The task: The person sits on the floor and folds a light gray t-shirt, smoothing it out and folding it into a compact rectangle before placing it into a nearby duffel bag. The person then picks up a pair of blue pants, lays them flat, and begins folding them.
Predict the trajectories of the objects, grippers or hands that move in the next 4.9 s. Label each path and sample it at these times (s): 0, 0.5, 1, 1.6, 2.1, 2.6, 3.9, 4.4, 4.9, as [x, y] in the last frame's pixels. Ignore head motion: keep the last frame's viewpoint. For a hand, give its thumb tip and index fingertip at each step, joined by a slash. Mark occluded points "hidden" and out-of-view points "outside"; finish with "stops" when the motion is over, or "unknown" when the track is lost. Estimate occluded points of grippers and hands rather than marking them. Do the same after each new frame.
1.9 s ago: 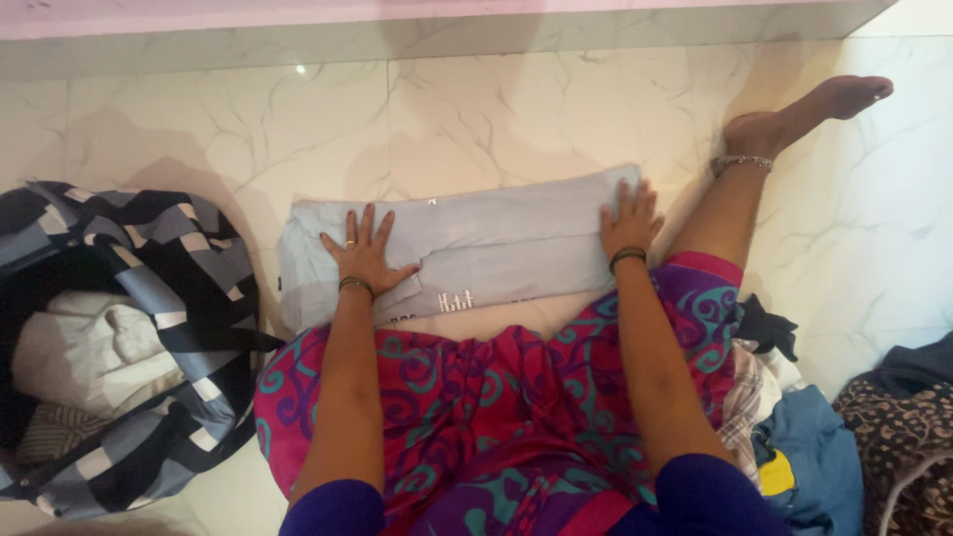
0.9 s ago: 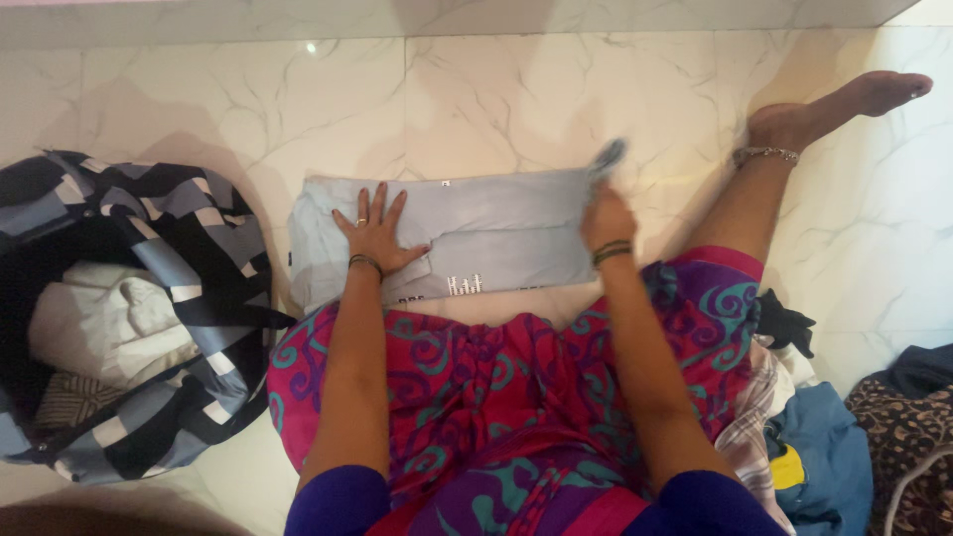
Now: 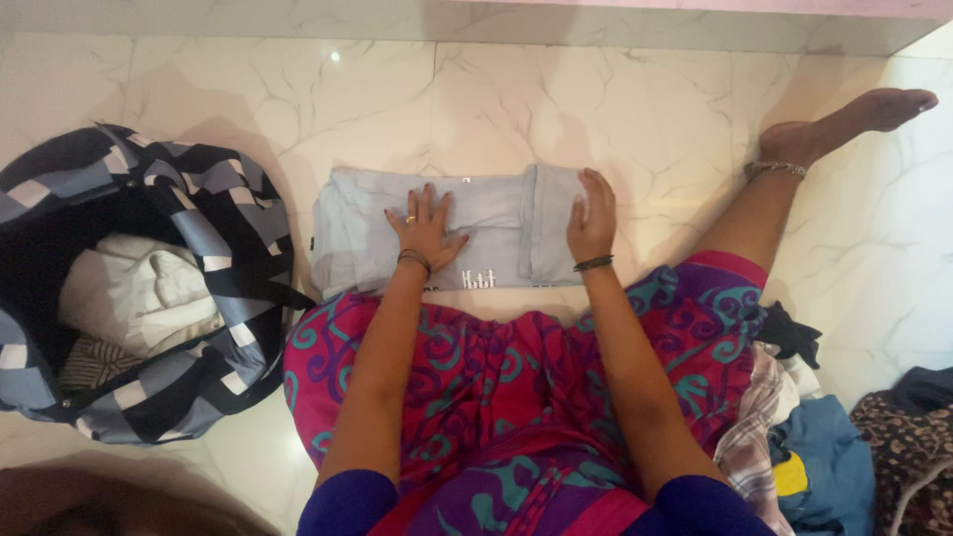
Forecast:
light gray printed t-shirt: [454, 231] [453, 226] [504, 202] [505, 195] [504, 182] [509, 176] [501, 183] stops
left hand: [466, 239]/[447, 195] [468, 240]/[446, 191] [401, 220]/[359, 213] [461, 235]/[429, 197] [454, 227]/[418, 183] [459, 232]/[406, 200] [535, 308]/[512, 296] [532, 320]/[519, 292] [551, 321]/[525, 317]
right hand: [582, 199]/[582, 178] [519, 233]/[523, 199] [567, 206]/[577, 172] [573, 208]/[585, 178] [566, 213]/[589, 179] [552, 258]/[558, 227] [579, 247]/[580, 229] [615, 365]/[608, 341] [590, 322]/[590, 314]

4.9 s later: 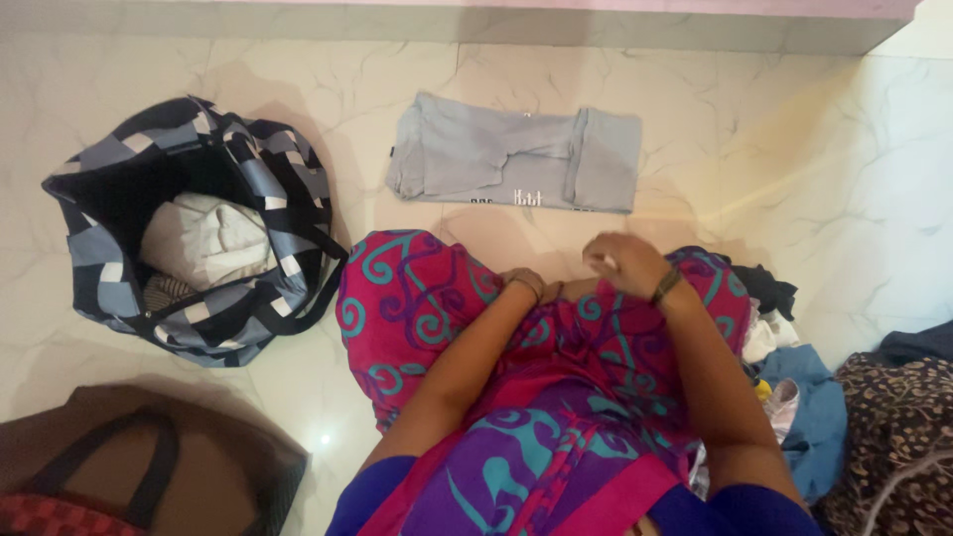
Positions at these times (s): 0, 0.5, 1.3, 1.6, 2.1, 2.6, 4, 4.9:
left hand: [561, 283]/[537, 283] [515, 253]/[501, 235] [507, 238]/[492, 212] [506, 239]/[496, 214] [504, 237]/[495, 215] [504, 238]/[497, 216] [520, 211]/[512, 195] [512, 208]/[516, 177]
right hand: [594, 265]/[594, 258] [558, 242]/[556, 209] [556, 226]/[566, 202] [560, 229]/[559, 215] [616, 174]/[622, 159] [613, 186]/[615, 150] [548, 184]/[554, 146] [538, 189]/[556, 164]

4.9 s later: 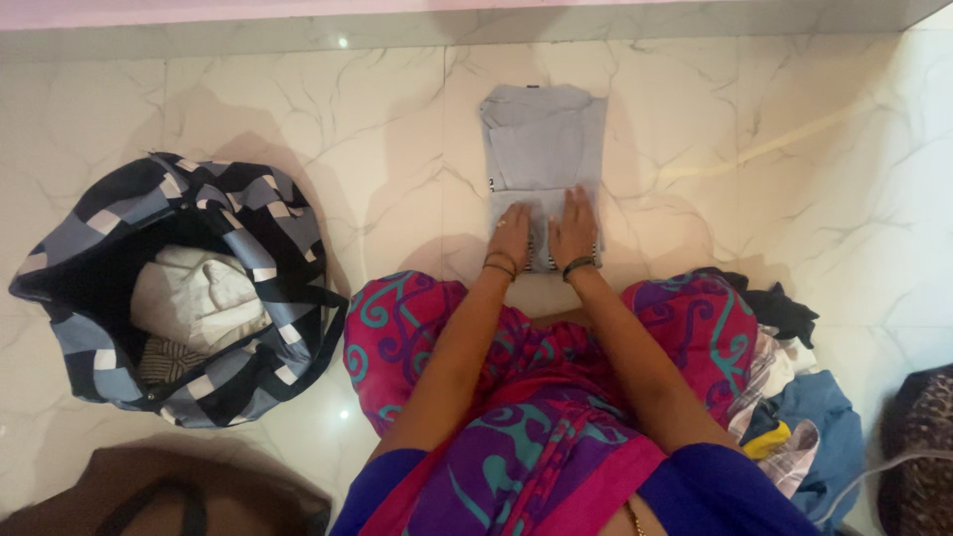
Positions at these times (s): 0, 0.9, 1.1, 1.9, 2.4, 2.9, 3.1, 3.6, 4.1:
light gray printed t-shirt: [543, 179] [543, 181] [544, 181] [540, 181] [538, 184] [540, 180] [536, 198] stops
left hand: [524, 235]/[526, 202] [535, 235]/[519, 201] [527, 239]/[507, 202] [522, 258]/[517, 222] [513, 297]/[502, 245] [507, 258]/[482, 239] [504, 265]/[489, 254] [471, 255]/[463, 214] [492, 257]/[501, 230]
right hand: [552, 218]/[569, 189] [549, 226]/[565, 195] [559, 223]/[570, 193] [549, 245]/[563, 209] [547, 278]/[582, 225] [554, 261]/[586, 216] [574, 244]/[579, 231] [595, 260]/[600, 206] [592, 253]/[565, 226]

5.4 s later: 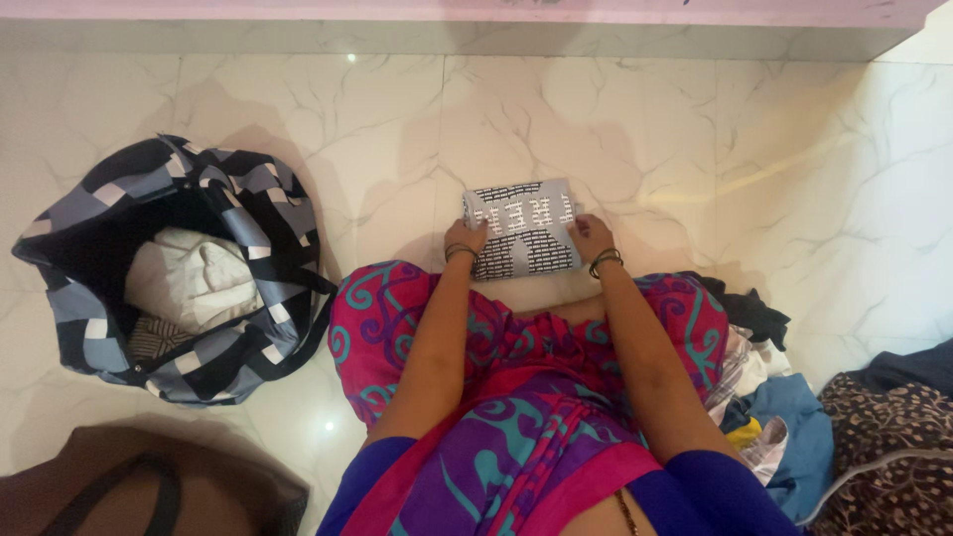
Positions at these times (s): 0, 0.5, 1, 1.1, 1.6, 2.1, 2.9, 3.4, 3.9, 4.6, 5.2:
light gray printed t-shirt: [521, 228] [528, 227] [529, 231] [530, 233] [537, 195] [521, 211] [524, 213] [522, 218] [523, 217] [526, 213] [522, 239]
left hand: [486, 219]/[467, 220] [490, 216]/[482, 207] [500, 215]/[490, 220] [500, 217]/[495, 223] [491, 206]/[490, 182] [462, 211]/[460, 210] [484, 222]/[475, 221] [470, 229]/[455, 218] [508, 211]/[505, 188] [505, 207]/[491, 177] [499, 223]/[484, 219]
right hand: [564, 219]/[572, 214] [563, 224]/[567, 216] [568, 210]/[573, 210] [564, 214]/[562, 221] [576, 211]/[583, 193] [586, 213]/[587, 210] [567, 224]/[571, 213] [557, 233]/[572, 228] [543, 202]/[553, 177] [554, 202]/[565, 174] [550, 228]/[555, 231]

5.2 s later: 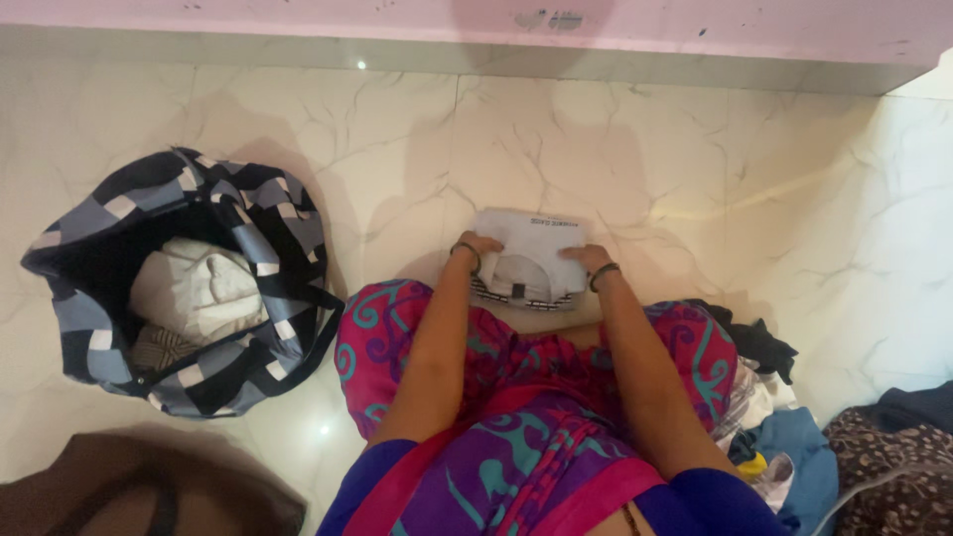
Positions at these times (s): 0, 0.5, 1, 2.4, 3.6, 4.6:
light gray printed t-shirt: [529, 259] [529, 233] stops
left hand: [506, 243]/[491, 237] [452, 245]/[459, 238] [527, 247]/[525, 212] [534, 260]/[492, 212] [525, 246]/[522, 219] [527, 225]/[523, 199]
right hand: [556, 249]/[561, 252] [611, 265]/[595, 258] [530, 232]/[540, 206] [560, 236]/[593, 211] [527, 241]/[532, 212] [533, 229]/[540, 202]

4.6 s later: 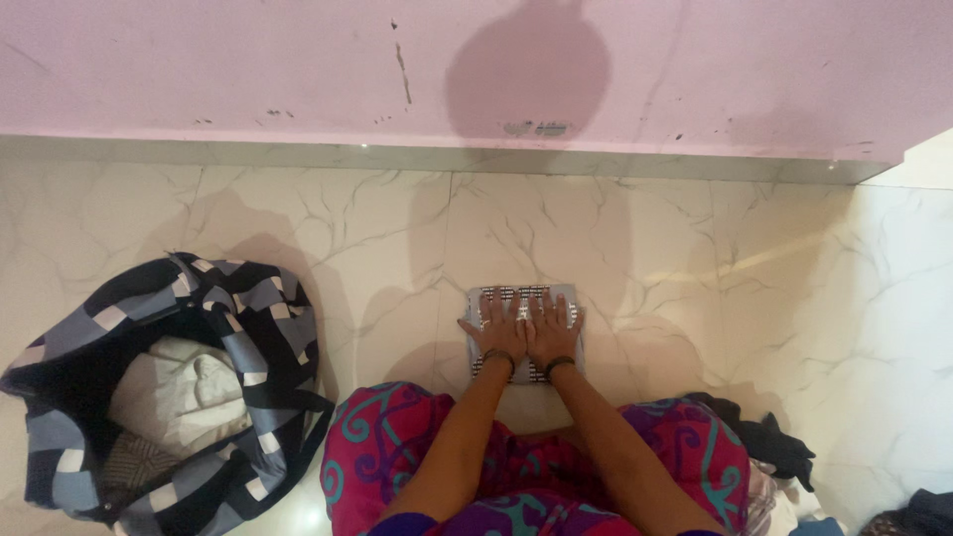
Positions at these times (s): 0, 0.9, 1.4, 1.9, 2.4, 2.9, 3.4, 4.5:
light gray printed t-shirt: [524, 332] [524, 334] [522, 331] [526, 347] [521, 351] [512, 328] [490, 364] [134, 471]
left hand: [521, 319]/[515, 293] [520, 329]/[504, 302] [510, 311]/[493, 286] [490, 328]/[466, 303] [512, 341]/[490, 314] [515, 341]/[510, 318] [464, 347]/[472, 314] [94, 447]/[99, 419]
right hand: [527, 322]/[533, 295] [526, 324]/[530, 294] [538, 314]/[558, 289] [554, 328]/[578, 296] [547, 366]/[582, 357] [506, 346]/[521, 306] [543, 388]/[556, 333] [498, 419]/[492, 401]

